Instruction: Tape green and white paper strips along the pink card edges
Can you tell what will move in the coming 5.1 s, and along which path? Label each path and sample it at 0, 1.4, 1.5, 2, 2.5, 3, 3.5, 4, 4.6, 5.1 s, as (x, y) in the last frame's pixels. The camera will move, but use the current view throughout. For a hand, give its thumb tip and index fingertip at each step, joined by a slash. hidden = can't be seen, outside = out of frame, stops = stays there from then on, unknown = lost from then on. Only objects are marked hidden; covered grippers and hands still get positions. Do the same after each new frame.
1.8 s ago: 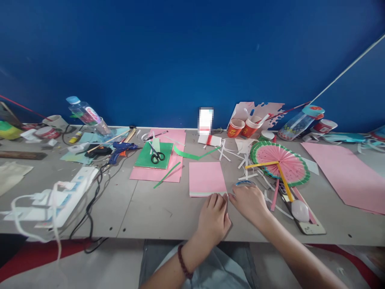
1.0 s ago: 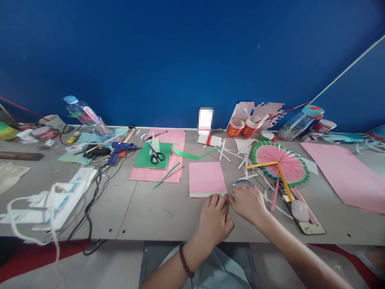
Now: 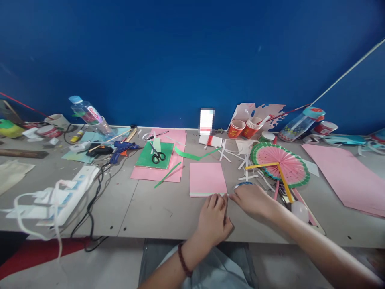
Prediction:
pink card with pale taped edge: (208, 179) (208, 179) (208, 179) (208, 179) (208, 179) (208, 179) (206, 180) (197, 181) (209, 170) (209, 170)
roll of white tape: (244, 188) (244, 194) (244, 194) (244, 194) (244, 194) (244, 194) (244, 196) (234, 193) (240, 191) hidden
left hand: (229, 218)/(228, 196) (228, 218)/(228, 195) (228, 217)/(228, 196) (228, 219)/(228, 197) (229, 220)/(228, 199) (231, 221)/(228, 200) (223, 209)/(228, 194) (211, 193)/(213, 196) (211, 183)/(209, 189) (206, 180)/(209, 179)
right hand: (231, 194)/(239, 198) (230, 196)/(239, 195) (231, 195)/(239, 195) (228, 197)/(232, 196) (227, 196)/(230, 199) (226, 196)/(230, 196) (231, 185)/(238, 195) (229, 184)/(232, 194) (229, 189)/(227, 190) (220, 184)/(225, 193)

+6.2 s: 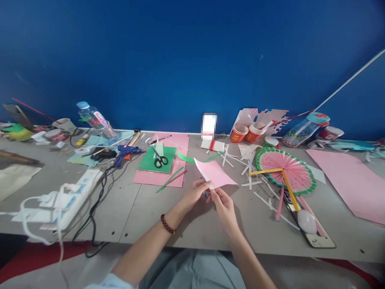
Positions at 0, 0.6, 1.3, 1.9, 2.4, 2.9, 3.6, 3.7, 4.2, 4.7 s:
pink card with pale taped edge: (214, 174) (216, 175) (218, 172) (221, 174) (220, 182) (218, 176) (218, 179) (218, 179) (219, 183) (219, 183)
black-handled scissors: (159, 159) (159, 159) (157, 161) (165, 155) (174, 148) (229, 210) (217, 208) stops
left hand: (213, 181)/(213, 190) (211, 179)/(213, 184) (210, 182)/(217, 196) (215, 199)/(217, 198) (213, 184)/(219, 196) (205, 177)/(208, 188) (202, 177)/(200, 186) (202, 177)/(200, 186) (205, 179)/(202, 187) (203, 181)/(197, 189)
right hand: (212, 190)/(210, 200) (218, 187)/(218, 193) (158, 164)/(160, 161) unknown

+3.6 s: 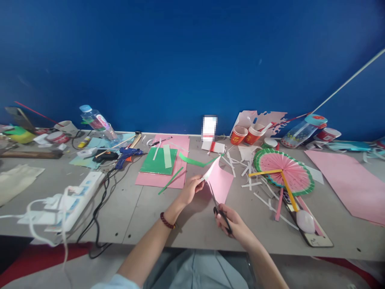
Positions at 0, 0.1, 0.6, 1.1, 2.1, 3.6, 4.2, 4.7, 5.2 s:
black-handled scissors: (218, 209) (218, 209) (217, 211) (219, 209) (220, 208) (218, 208) (218, 208) (218, 208) (230, 210)
left hand: (203, 179)/(201, 187) (204, 179)/(201, 187) (206, 181)/(204, 188) (204, 183)/(198, 191) (203, 184)/(193, 190) (204, 181)/(196, 191) (205, 181)/(196, 191) (204, 181)/(195, 190) (199, 176)/(204, 184)
right hand: (215, 214)/(218, 218) (216, 214)/(218, 218) (212, 217)/(220, 219) (216, 215)/(223, 217) (215, 216)/(223, 217) (215, 214)/(223, 217) (214, 213)/(222, 216) (215, 213)/(222, 216) (235, 216)/(227, 220)

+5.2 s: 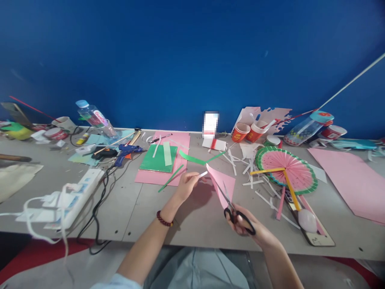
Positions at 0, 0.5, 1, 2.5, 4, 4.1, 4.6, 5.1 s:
pink card with pale taped edge: (223, 186) (221, 190) (221, 190) (218, 185) (216, 186) (217, 185) (202, 166) (201, 164)
black-handled scissors: (232, 210) (230, 215) (228, 230) (244, 168) hidden hidden (237, 171) (237, 171)
left hand: (200, 174)/(205, 183) (195, 168)/(191, 181) (170, 164)/(171, 166) (204, 173)/(204, 169) (201, 170)/(199, 171) (200, 169)/(198, 169) (196, 167)/(194, 167) (196, 167)/(197, 169)
right hand: (236, 216)/(228, 219) (231, 222)/(230, 224) (232, 243)/(231, 230) (243, 170)/(247, 174) (204, 161)/(200, 163) (205, 159)/(200, 157) (197, 167)/(193, 164) (199, 167)/(194, 167)

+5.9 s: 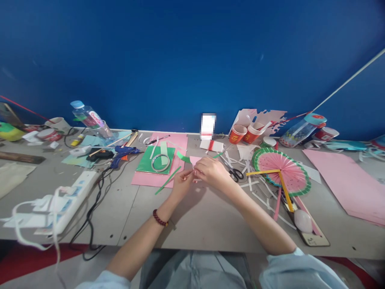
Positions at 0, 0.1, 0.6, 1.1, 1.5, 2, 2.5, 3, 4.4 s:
pink card with pale taped edge: (196, 163) (196, 163) (195, 162) (196, 164) (198, 164) (197, 163) (198, 164) (195, 166) (211, 195)
left hand: (197, 171)/(200, 172) (197, 171)/(200, 172) (197, 172)/(201, 175) (197, 172)/(200, 172) (197, 172)/(199, 172) (198, 173)/(199, 172) (197, 171)/(199, 173) (197, 172)/(199, 172) (196, 177)/(195, 183)
right hand: (196, 170)/(197, 173) (197, 169)/(197, 174) (197, 170)/(197, 175) (199, 170)/(197, 175) (199, 168)/(197, 171) (198, 171)/(196, 175) (199, 170)/(197, 174) (201, 168)/(198, 170) (208, 161)/(203, 160)

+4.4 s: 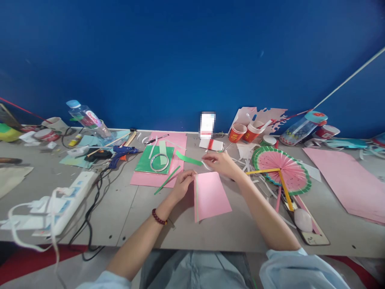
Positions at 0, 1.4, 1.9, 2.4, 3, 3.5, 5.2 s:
pink card with pale taped edge: (211, 195) (202, 195) (204, 189) (206, 191) (203, 191) (206, 171) (179, 206)
left hand: (195, 177)/(194, 183) (192, 171)/(190, 174) (192, 169)/(193, 172) (194, 171)/(195, 173) (193, 170)/(195, 172) (189, 166)/(186, 166) unknown
right hand: (207, 160)/(202, 160) (201, 172)/(190, 171) (205, 158)/(206, 162) (196, 168)/(198, 169) (200, 166)/(199, 168) (219, 149)/(218, 151) (207, 169)/(194, 172)

